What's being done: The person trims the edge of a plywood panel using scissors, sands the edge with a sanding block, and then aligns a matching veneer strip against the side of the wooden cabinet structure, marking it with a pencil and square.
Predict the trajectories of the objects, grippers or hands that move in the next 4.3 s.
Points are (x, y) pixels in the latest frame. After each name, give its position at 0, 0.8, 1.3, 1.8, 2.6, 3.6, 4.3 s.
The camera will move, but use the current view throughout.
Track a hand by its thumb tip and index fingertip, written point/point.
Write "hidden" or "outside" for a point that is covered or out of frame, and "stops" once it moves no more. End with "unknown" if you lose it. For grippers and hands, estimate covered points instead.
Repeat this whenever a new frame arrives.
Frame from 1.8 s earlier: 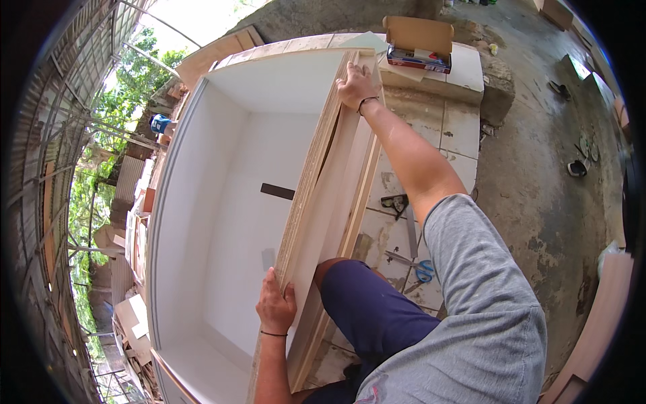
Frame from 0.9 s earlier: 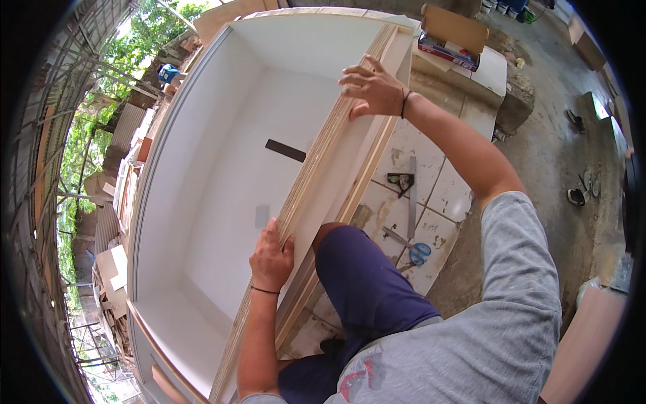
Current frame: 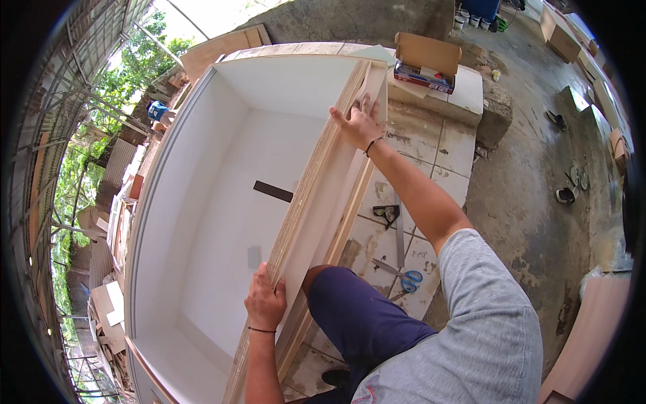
blue-handled scissors: (400, 275) (400, 275) (400, 275) (400, 275) (433, 291) (471, 147) (448, 139)
long pale veneer edge strip: (314, 214) (310, 219) (317, 224) (308, 233) (304, 246) (331, 166) (354, 136)
left hand: (282, 280)/(264, 262) (282, 282)/(264, 264) (289, 279)/(274, 260) (283, 280)/(266, 257) (275, 283)/(273, 271) (361, 103)/(343, 91) (358, 76)/(355, 73)
right hand: (329, 110)/(359, 100) (336, 80)/(369, 75) (390, 230)/(396, 217) (416, 270)/(423, 255) (452, 304)/(461, 303) (453, 187)/(443, 183) (432, 176)/(430, 167)

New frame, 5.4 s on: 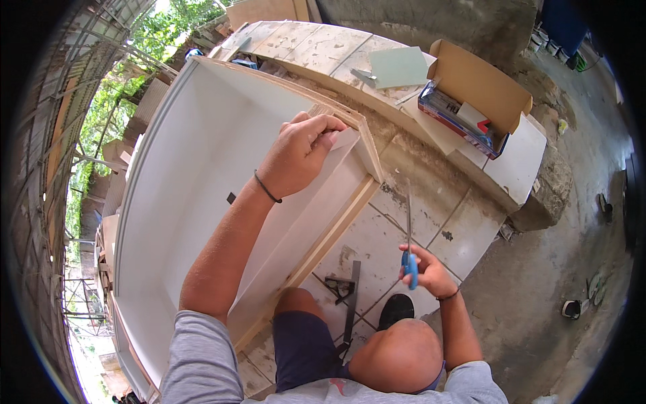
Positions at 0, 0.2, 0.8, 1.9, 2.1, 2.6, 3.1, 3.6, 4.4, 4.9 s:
blue-handled scissors: (409, 245) (422, 214) (379, 170) (382, 159) stops
long pale veneer edge strip: (278, 230) (280, 230) (288, 227) (290, 224) stops
left hand: (333, 134)/(336, 126) (339, 143)/(342, 134) (340, 135)/(339, 135) (344, 126)/(340, 136) stops
right hand: (403, 281)/(401, 247) (400, 247)/(403, 214) (370, 209)/(369, 173) (371, 196)/(371, 165) stops

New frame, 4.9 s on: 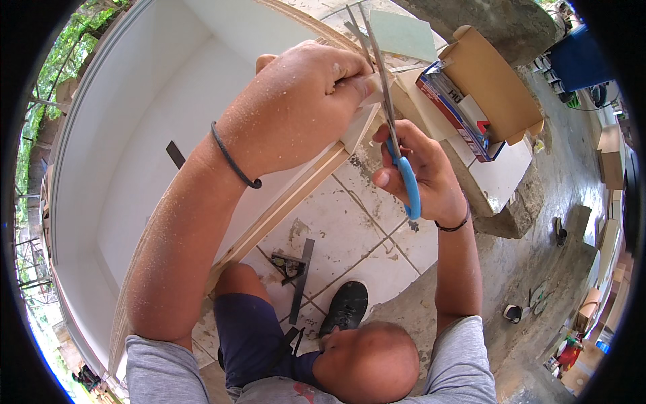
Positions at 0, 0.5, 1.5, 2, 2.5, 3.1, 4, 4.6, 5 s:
blue-handled scissors: (393, 133) (395, 129) (393, 128) (394, 127) (390, 124) (391, 122) (434, 186) (432, 187) (406, 172)
long pale veneer edge strip: (254, 207) (252, 206) (251, 206) (251, 206) (251, 205) (252, 205) (249, 209) (253, 225) (246, 218)
left hand: (363, 86)/(355, 85) (365, 87)/(358, 87) (365, 86)/(360, 86) (365, 86)/(359, 83) (362, 86)/(362, 83) (364, 87)/(363, 82) (320, 78)/(323, 58) (325, 84)/(324, 80) (342, 92)/(340, 85)
right hand: (367, 182)/(375, 142) (373, 183)/(376, 138) (368, 176)/(377, 137) (365, 169)/(378, 133) (361, 168)/(375, 131) (361, 163)/(376, 130) (405, 197)/(418, 179) (402, 215)/(414, 182) (391, 215)/(388, 167)

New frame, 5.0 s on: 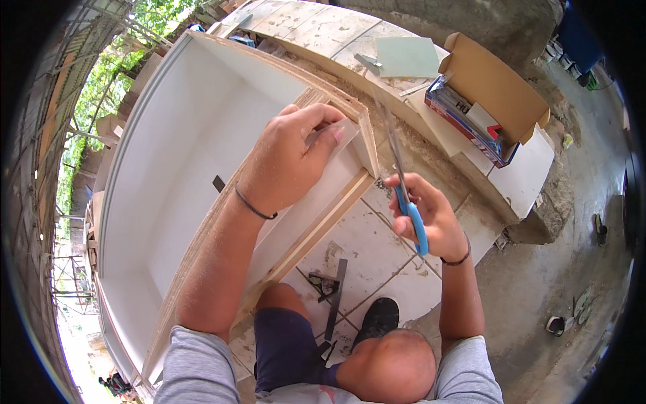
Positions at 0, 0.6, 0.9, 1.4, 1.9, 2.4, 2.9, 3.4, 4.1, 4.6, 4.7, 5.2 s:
blue-handled scissors: (403, 187) (372, 161) (373, 160) (374, 163) (374, 163) (374, 158) (377, 157) (376, 155) (376, 151) (375, 151) (375, 151) (382, 163)
long pale veneer edge strip: (266, 230) (288, 241) (288, 240) (286, 240) (286, 237) (292, 237) (294, 236) (295, 237) (297, 234) (296, 235) (296, 235) (281, 234)
left hand: (331, 128)/(331, 123) (346, 126)/(341, 131) (346, 125)/(343, 129) (344, 126)/(337, 135) (345, 128)/(337, 137) (348, 126)/(345, 131) (348, 125)/(346, 129) (348, 126)/(346, 129) (349, 127)/(346, 128) (349, 128)/(347, 127) (349, 130)/(347, 127) (343, 137)/(345, 127)
right hand: (389, 226)/(390, 185) (364, 206)/(367, 167) (366, 205)/(371, 170) (364, 206)/(373, 174) (362, 204)/(374, 176) (361, 202)/(372, 168) (361, 198)/(372, 168) (360, 196)/(373, 167) (360, 193)/(372, 164) (360, 195)/(373, 163) (360, 195)/(373, 163) (361, 183)/(377, 157)

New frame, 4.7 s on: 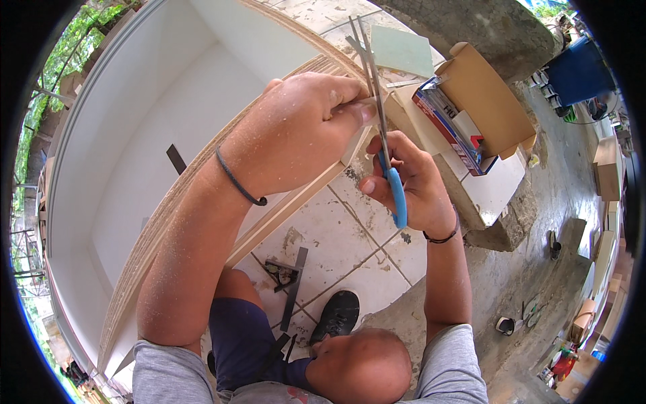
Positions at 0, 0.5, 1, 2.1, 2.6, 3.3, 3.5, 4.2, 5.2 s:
blue-handled scissors: (384, 141) (393, 156) (455, 179) (413, 203) (359, 237) (361, 238) (362, 240) (362, 257) (362, 257)
long pale veneer edge strip: (251, 216) (244, 221) (252, 217) (213, 199) (199, 204) (195, 221) stops
left hand: (361, 112)/(354, 108) (351, 119)/(351, 108) (310, 97)/(324, 78) (310, 89)/(293, 106) (319, 91)/(292, 72) (330, 89)/(299, 77) (294, 114)/(291, 70) (148, 281)/(116, 260) (106, 380)/(106, 375)
right hand: (355, 187)/(369, 153) (355, 173)/(373, 147) (406, 190)/(420, 170) (382, 215)/(394, 197) (352, 262)/(365, 250) (354, 259)/(363, 245) (357, 261)/(366, 247) (319, 262)/(322, 242) (320, 161)/(325, 145)

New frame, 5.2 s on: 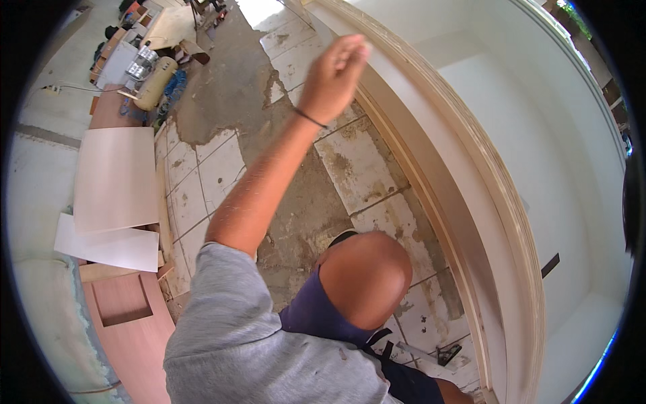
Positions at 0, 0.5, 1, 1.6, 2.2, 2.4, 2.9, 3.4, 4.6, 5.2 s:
small white-grey sanding block: hidden (521, 205) (521, 205) (578, 238) outside outside outside (508, 399) (513, 291) (505, 239)
left hand: (382, 54)/(379, 46) (406, 63)/(406, 52) (406, 63)/(401, 57) (437, 77)/(431, 69) (417, 76)/(415, 66) (477, 157)/(478, 141) (488, 193)/(473, 174) (483, 218)/(488, 180) (498, 213)/(493, 190) outside
right hand: (498, 390)/(502, 390) (527, 308)/(535, 307) (515, 219)/(519, 197) (585, 243)/(581, 230) outside outside outside (511, 396)/outside (502, 309)/(526, 287) (497, 257)/(520, 230)

